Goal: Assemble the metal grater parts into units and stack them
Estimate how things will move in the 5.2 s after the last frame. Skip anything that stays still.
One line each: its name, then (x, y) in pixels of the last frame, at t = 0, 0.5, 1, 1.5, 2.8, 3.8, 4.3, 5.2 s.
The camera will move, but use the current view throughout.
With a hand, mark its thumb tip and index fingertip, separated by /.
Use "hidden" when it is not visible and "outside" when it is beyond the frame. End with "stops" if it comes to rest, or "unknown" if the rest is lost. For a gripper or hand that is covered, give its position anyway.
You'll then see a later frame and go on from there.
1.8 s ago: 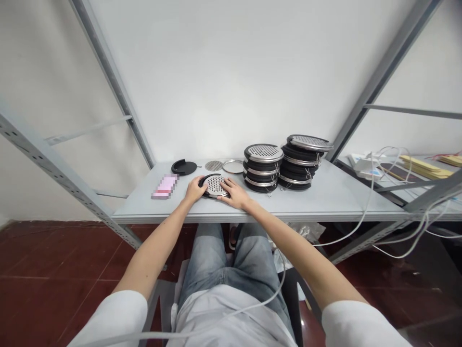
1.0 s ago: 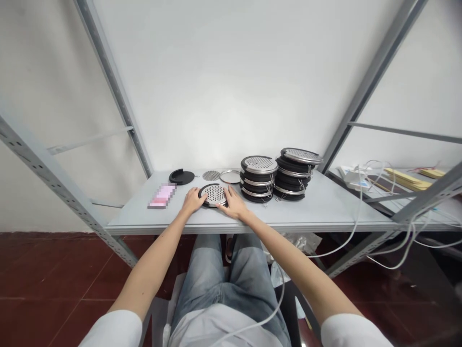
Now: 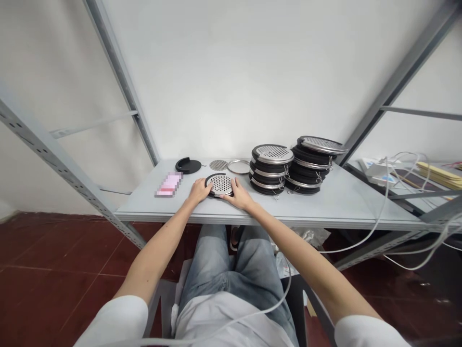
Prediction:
left hand: (212, 183)/(211, 183) (217, 195)/(212, 177) (216, 196)/(210, 174) (215, 193)/(209, 174) (216, 195)/(213, 179) (218, 199)/(216, 181) (207, 180)/(206, 173) (212, 187)/(210, 175)
right hand: (219, 196)/(230, 178) (220, 197)/(224, 181) (223, 194)/(223, 183) (224, 193)/(223, 183) (232, 187)/(237, 175) (232, 182)/(230, 179) (228, 184)/(230, 178) (227, 185)/(228, 175)

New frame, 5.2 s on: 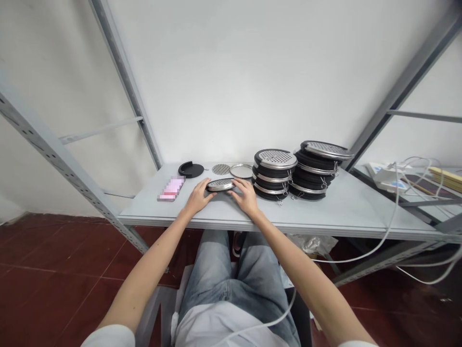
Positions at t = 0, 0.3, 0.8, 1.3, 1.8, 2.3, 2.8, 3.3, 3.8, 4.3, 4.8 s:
left hand: (214, 192)/(212, 179) (213, 193)/(217, 184) (220, 203)/(212, 181) (220, 199)/(214, 182) (219, 199)/(214, 181) (217, 198)/(213, 184) (217, 198)/(214, 186) (215, 194)/(213, 186) (209, 188)/(209, 181) (215, 196)/(218, 187) (215, 195)/(217, 187)
right hand: (230, 191)/(230, 180) (228, 193)/(228, 186) (223, 201)/(224, 195) (223, 200)/(229, 182) (223, 200)/(229, 183) (223, 199)/(223, 188) (225, 200)/(224, 189) (227, 194)/(225, 187) (235, 188)/(231, 183) (221, 195)/(219, 191) (222, 194)/(220, 191)

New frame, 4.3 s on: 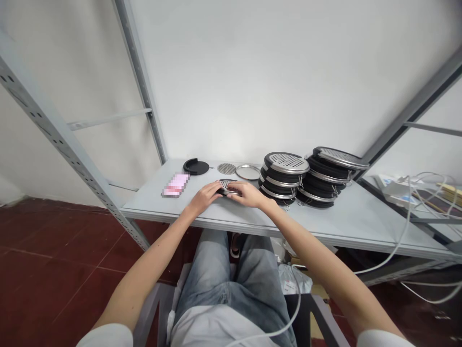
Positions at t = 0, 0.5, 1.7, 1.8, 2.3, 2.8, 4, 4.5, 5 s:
round metal tin with perforated top: (228, 186) (229, 187) (238, 193) (237, 195) (229, 197) (227, 192) (226, 192) (226, 192) (222, 192)
left hand: (221, 196)/(224, 187) (221, 195)/(224, 187) (211, 199)/(214, 192) (211, 199)/(214, 192) (211, 200)/(212, 187) (213, 202)/(209, 179) (219, 205)/(218, 188) (219, 205)/(218, 186) (219, 204)/(211, 177)
right hand: (228, 196)/(226, 192) (228, 194)/(227, 191) (249, 206)/(241, 198) (251, 207)/(243, 199) (244, 206)/(234, 201) (238, 208)/(238, 188) (232, 206)/(236, 186) (232, 206)/(236, 185) (234, 205)/(235, 191)

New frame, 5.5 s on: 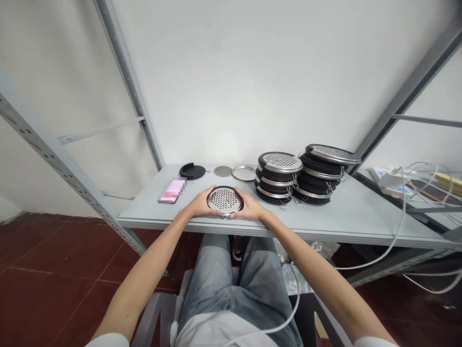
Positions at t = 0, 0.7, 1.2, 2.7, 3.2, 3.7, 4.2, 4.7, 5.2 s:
round metal tin with perforated top: (224, 200) (224, 197) (221, 190) (221, 189) (222, 189) (221, 188) (219, 188) (221, 190) (223, 192)
round black plastic holder: (225, 199) (226, 197) (220, 192) (219, 191) (221, 191) (219, 190) (217, 190) (220, 193) (221, 195)
left hand: (220, 215)/(217, 185) (221, 210)/(215, 186) (218, 201)/(213, 187) (220, 202)/(213, 188) (219, 201)/(214, 187) (218, 200)/(213, 189) (217, 199)/(211, 188) (218, 200)/(214, 189) (218, 207)/(215, 190)
right hand: (230, 218)/(232, 187) (231, 210)/(235, 185) (234, 201)/(235, 187) (234, 202)/(232, 202) (240, 197)/(236, 195) (234, 202)/(233, 196) (236, 201)/(235, 203) (232, 203)/(233, 187) (235, 199)/(232, 190)

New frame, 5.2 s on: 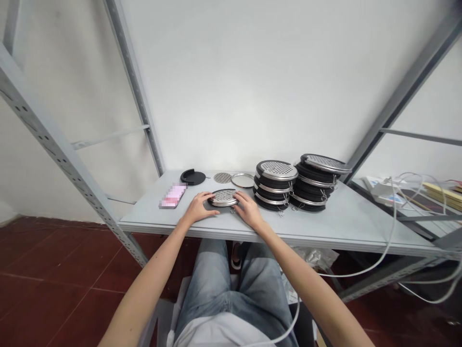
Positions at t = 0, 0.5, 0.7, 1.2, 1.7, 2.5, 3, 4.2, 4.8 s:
round metal tin with perforated top: (223, 198) (220, 196) (217, 194) (230, 194) (232, 192) (272, 139) (272, 158) (277, 157) (276, 160)
round black plastic holder: (222, 200) (220, 199) (217, 199) (229, 198) (231, 198) (272, 143) (272, 161) (276, 163) (276, 166)
left hand: (219, 212)/(216, 195) (209, 202)/(211, 197) (214, 204)/(212, 199) (223, 206)/(226, 196) (230, 206)/(230, 197) (216, 194)/(217, 199) stops
right hand: (235, 205)/(232, 196) (233, 204)/(234, 188) (227, 211)/(223, 197) (242, 204)/(232, 196) (237, 207)/(229, 194) (280, 149)/(273, 139) (282, 163)/(274, 156) (285, 172)/(279, 165) (282, 176)/(276, 166)

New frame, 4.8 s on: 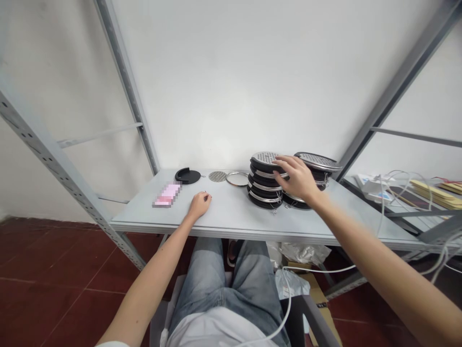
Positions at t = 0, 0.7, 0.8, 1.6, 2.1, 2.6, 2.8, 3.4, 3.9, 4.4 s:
shallow round metal tray: (238, 178) (238, 178) (237, 178) (230, 188) (221, 189) (215, 193) stops
left hand: (210, 196)/(212, 200) (210, 195)/(212, 197) (210, 195)/(212, 197) (217, 194)/(219, 190) (208, 178)/(209, 177) (203, 175)/(208, 182) (203, 175)/(208, 183) (207, 180)/(209, 187) stops
right hand: (274, 174)/(268, 164) (225, 196)/(234, 183) (225, 195)/(234, 183) (227, 197)/(220, 196) (224, 201)/(217, 201) (228, 194)/(224, 190) stops

